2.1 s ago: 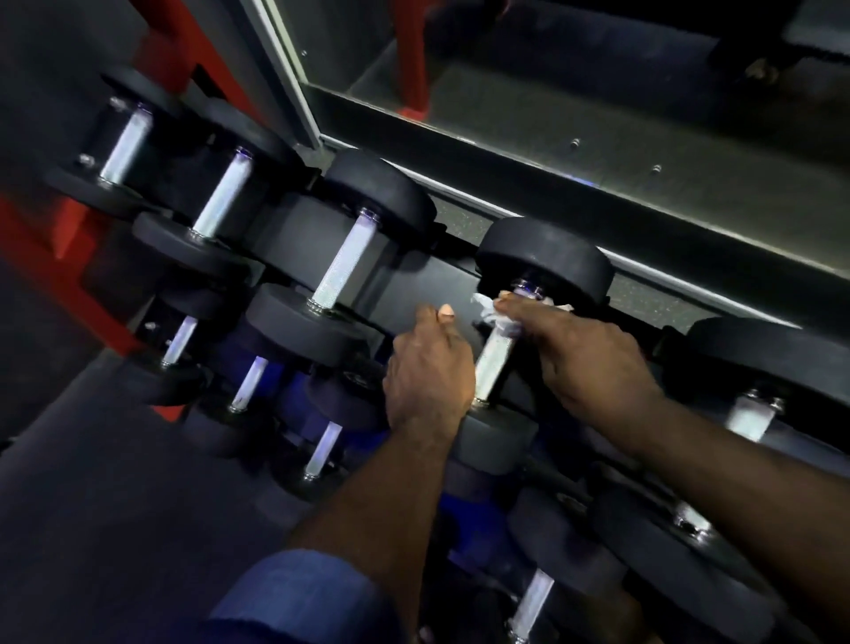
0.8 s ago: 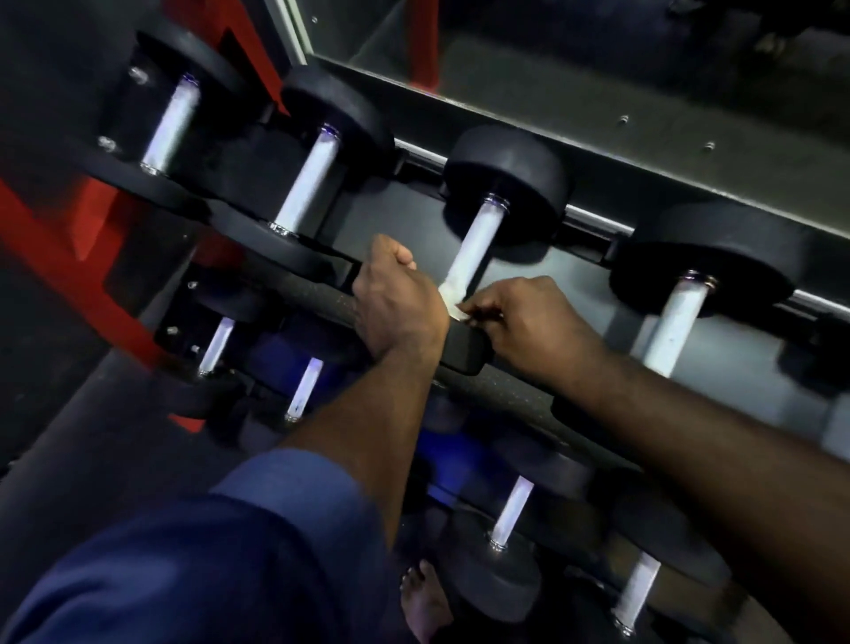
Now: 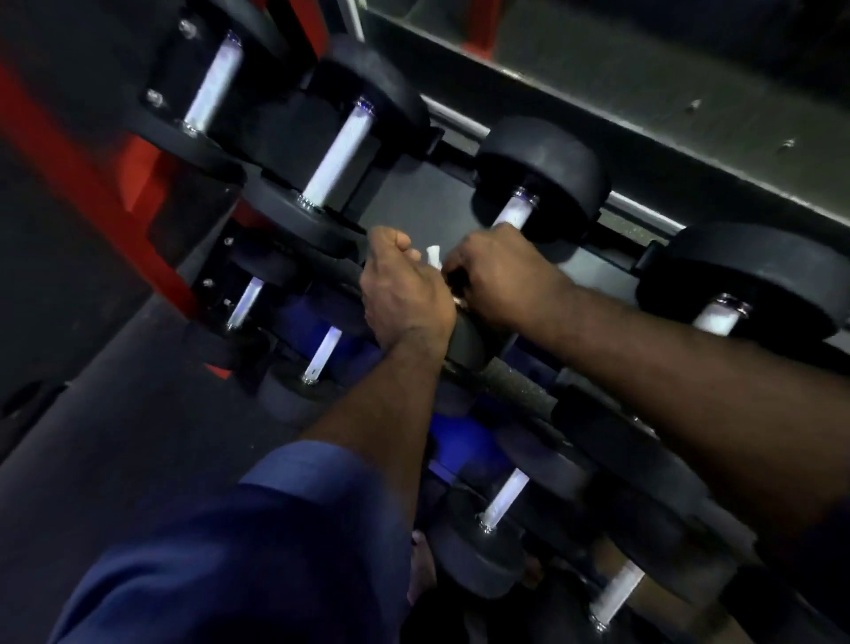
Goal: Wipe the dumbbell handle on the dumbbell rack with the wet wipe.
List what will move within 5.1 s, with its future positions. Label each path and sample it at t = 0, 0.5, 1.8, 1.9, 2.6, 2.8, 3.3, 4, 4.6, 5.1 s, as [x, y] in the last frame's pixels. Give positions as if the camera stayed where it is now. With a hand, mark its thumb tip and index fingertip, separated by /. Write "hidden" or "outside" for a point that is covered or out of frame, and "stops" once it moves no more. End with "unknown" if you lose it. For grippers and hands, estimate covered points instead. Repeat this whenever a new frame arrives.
white wet wipe: [434, 258] [428, 255] [478, 302] [484, 306] [482, 234] [445, 255] [497, 223] [507, 210] [530, 222] [536, 226]
left hand: [404, 265]/[406, 247] [391, 276]/[396, 257] [394, 268]/[405, 253] [396, 269]/[407, 255] [400, 267]/[406, 253] [400, 267]/[407, 252] [401, 267]/[409, 253] [401, 259]/[410, 250] [464, 259]/[460, 261] [468, 262]/[464, 264]
right hand: [464, 281]/[457, 290] [452, 278]/[432, 280] [479, 321]/[460, 307] [480, 323]/[477, 306] [484, 238]/[478, 231] [462, 296]/[444, 289] [517, 254]/[505, 229] [526, 232]/[522, 207] [521, 226]/[522, 223] [525, 232]/[532, 223]

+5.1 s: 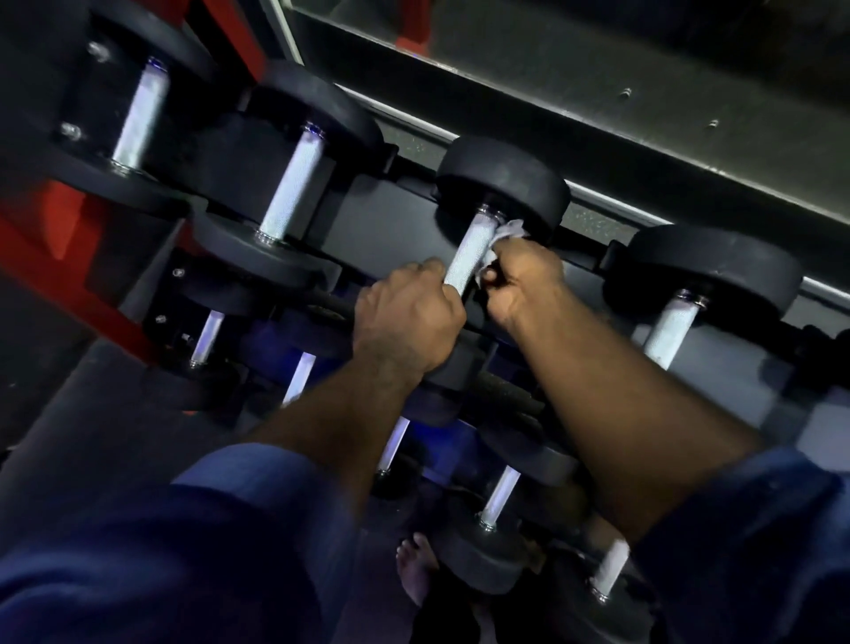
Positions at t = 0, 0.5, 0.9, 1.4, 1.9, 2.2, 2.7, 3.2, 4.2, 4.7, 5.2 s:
white wet wipe: [502, 239] [452, 204] [452, 221] [458, 230] [460, 223] [477, 226] [484, 277] [495, 247] [474, 292] [468, 314] hidden
left hand: [442, 285]/[437, 285] [442, 285]/[436, 284] [444, 280]/[437, 282] [441, 281]/[436, 283] [442, 283]/[439, 284] [442, 282]/[441, 283] [435, 280]/[437, 285] [416, 269]/[426, 266] [410, 272]/[416, 271] [405, 269]/[413, 267] [384, 278]/[386, 259]
right hand: [492, 245]/[499, 237] [466, 218]/[465, 211] [473, 247]/[453, 209] [471, 232]/[450, 203] [484, 249]/[467, 214] [510, 253]/[492, 231] [485, 300]/[468, 277] [486, 266]/[483, 237] [475, 302]/[472, 293] [475, 314]/[467, 290] [446, 303]/[450, 294]

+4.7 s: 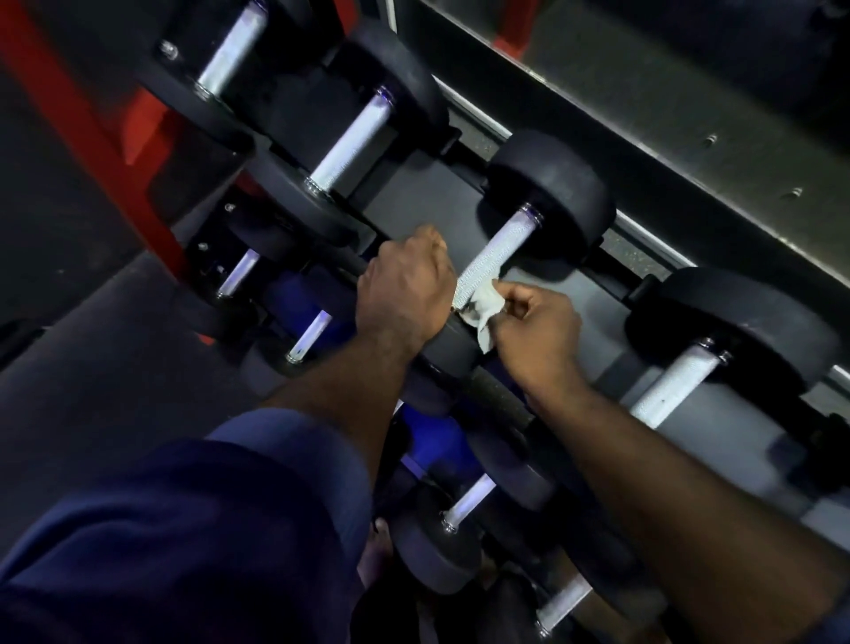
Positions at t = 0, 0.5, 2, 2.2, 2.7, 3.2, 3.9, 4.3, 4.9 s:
white wet wipe: [483, 307] hidden [515, 244] [485, 296] [504, 276] [519, 254] [465, 273] [488, 270] [479, 241]
left hand: [433, 244]/[442, 246] [411, 248]/[418, 231] [433, 243]/[434, 243] [438, 245]/[441, 244] [438, 251]/[444, 251] [435, 259]/[448, 261] [439, 254]/[447, 261] [442, 254]/[449, 257] [445, 252]/[448, 247]
right hand: [491, 308]/[489, 283] [464, 288]/[471, 283] [506, 265]/[501, 231] [482, 322]/[461, 289] [498, 294]/[492, 261] [524, 250]/[521, 260] [490, 326]/[483, 303] [489, 276]/[502, 269] [480, 260]/[487, 260]

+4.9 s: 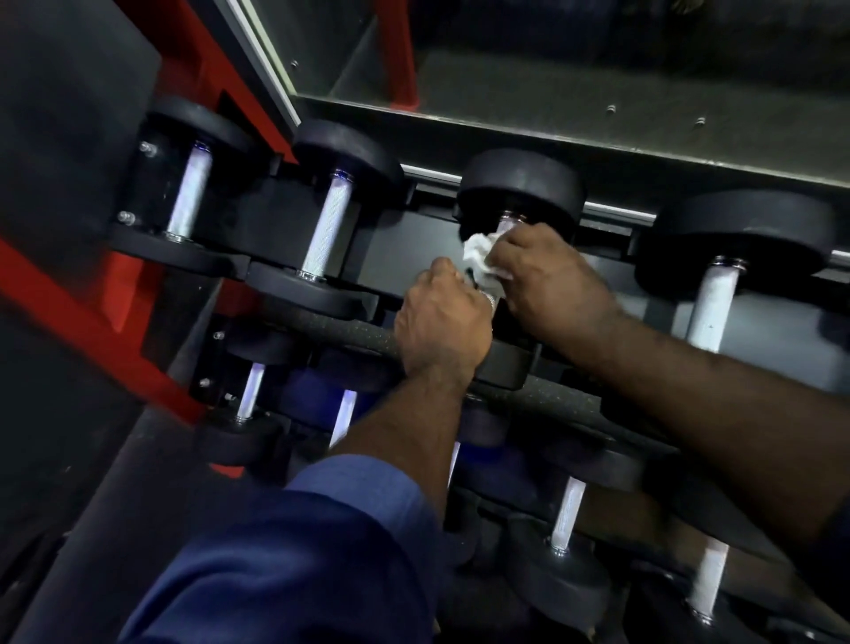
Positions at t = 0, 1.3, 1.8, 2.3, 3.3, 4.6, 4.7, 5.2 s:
white wet wipe: [481, 260] [419, 275] [327, 267] [343, 273] [276, 248] [301, 254] [320, 250] [311, 257]
left hand: [457, 282]/[455, 277] [267, 253]/[279, 257] [269, 252]/[286, 259] [268, 248]/[284, 252] [237, 219]/[259, 241] [250, 264]/[259, 252] [249, 259]/[258, 249] [247, 262]/[252, 248]
right hand: [490, 276]/[494, 274] [431, 287]/[430, 270] [325, 277]/[327, 271] [336, 287]/[331, 272] [281, 251]/[303, 257] [304, 260]/[312, 265] [319, 250]/[328, 256] [312, 284]/[301, 272]

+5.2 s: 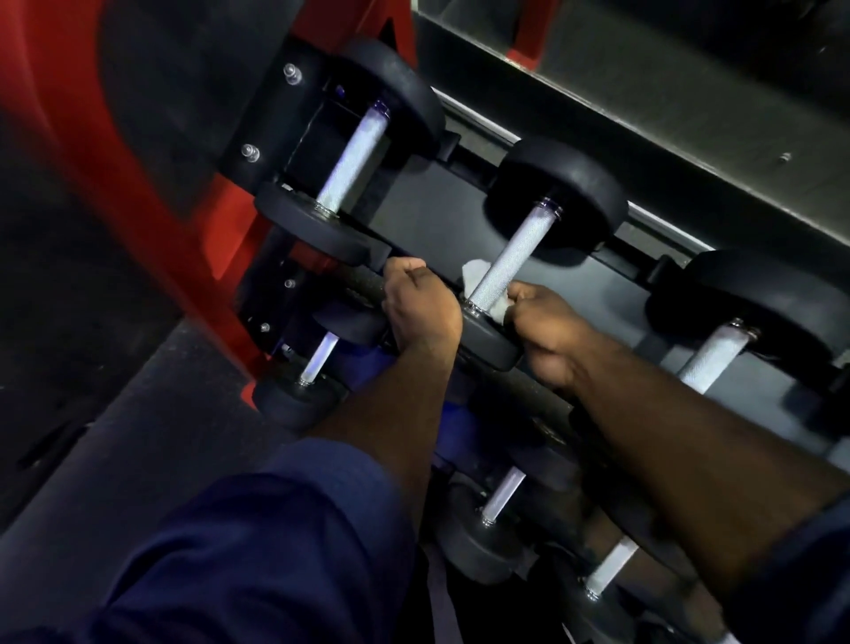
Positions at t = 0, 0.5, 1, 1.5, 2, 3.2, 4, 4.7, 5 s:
white wet wipe: [483, 287] [501, 301] [542, 254] [546, 230] [548, 235] [511, 229] [499, 236] [495, 279] [494, 296]
left hand: [416, 276]/[426, 262] [437, 269]/[447, 258] [447, 254]/[453, 243] [447, 250]/[456, 240] stops
right hand: [478, 318]/[465, 298] [505, 314]/[509, 305] [530, 257]/[540, 256] [546, 232]/[536, 236] [556, 230]/[549, 229] [498, 252]/[530, 204] [495, 270]/[508, 209] [492, 303]/[461, 273] [499, 256]/[499, 247]

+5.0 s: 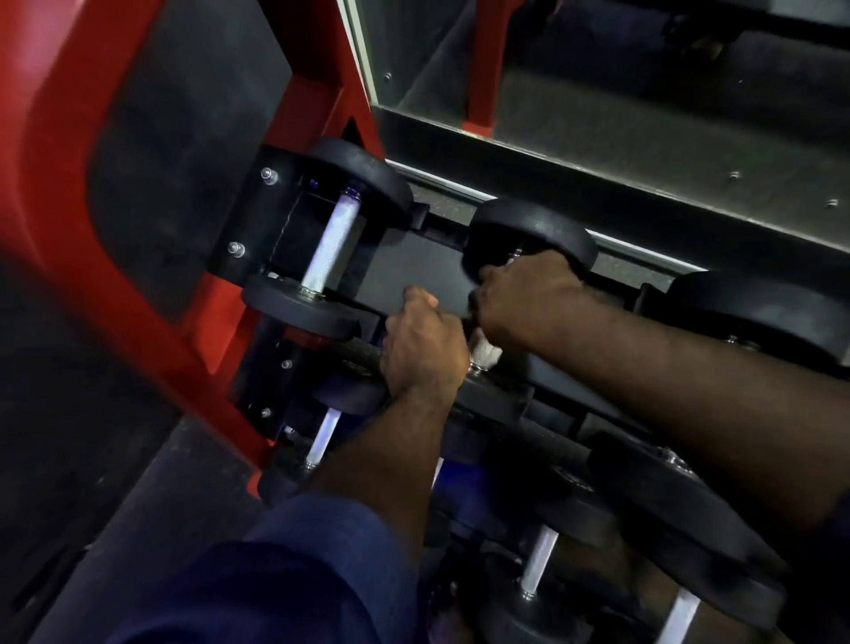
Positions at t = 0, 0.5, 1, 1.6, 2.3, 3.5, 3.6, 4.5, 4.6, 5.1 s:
white wet wipe: [486, 349] [484, 308] [482, 263] [476, 264] [484, 265] [530, 303] [532, 301] [327, 286] [317, 285] [331, 289]
left hand: [434, 310]/[435, 299] [429, 309]/[433, 296] [428, 313]/[433, 297] [428, 312]/[434, 298] [428, 314]/[434, 299] [432, 312]/[440, 300] [433, 314]/[440, 301] [271, 259]/[282, 248] [269, 255]/[282, 247] [262, 252]/[282, 243]
right hand: [483, 311]/[482, 301] [481, 344]/[468, 338] [518, 303]/[500, 256] [516, 296]/[491, 253] [549, 296]/[504, 265] [529, 277]/[532, 274] [543, 283]/[544, 277] [328, 301]/[327, 314] [326, 299]/[313, 308] [322, 305]/[334, 293]

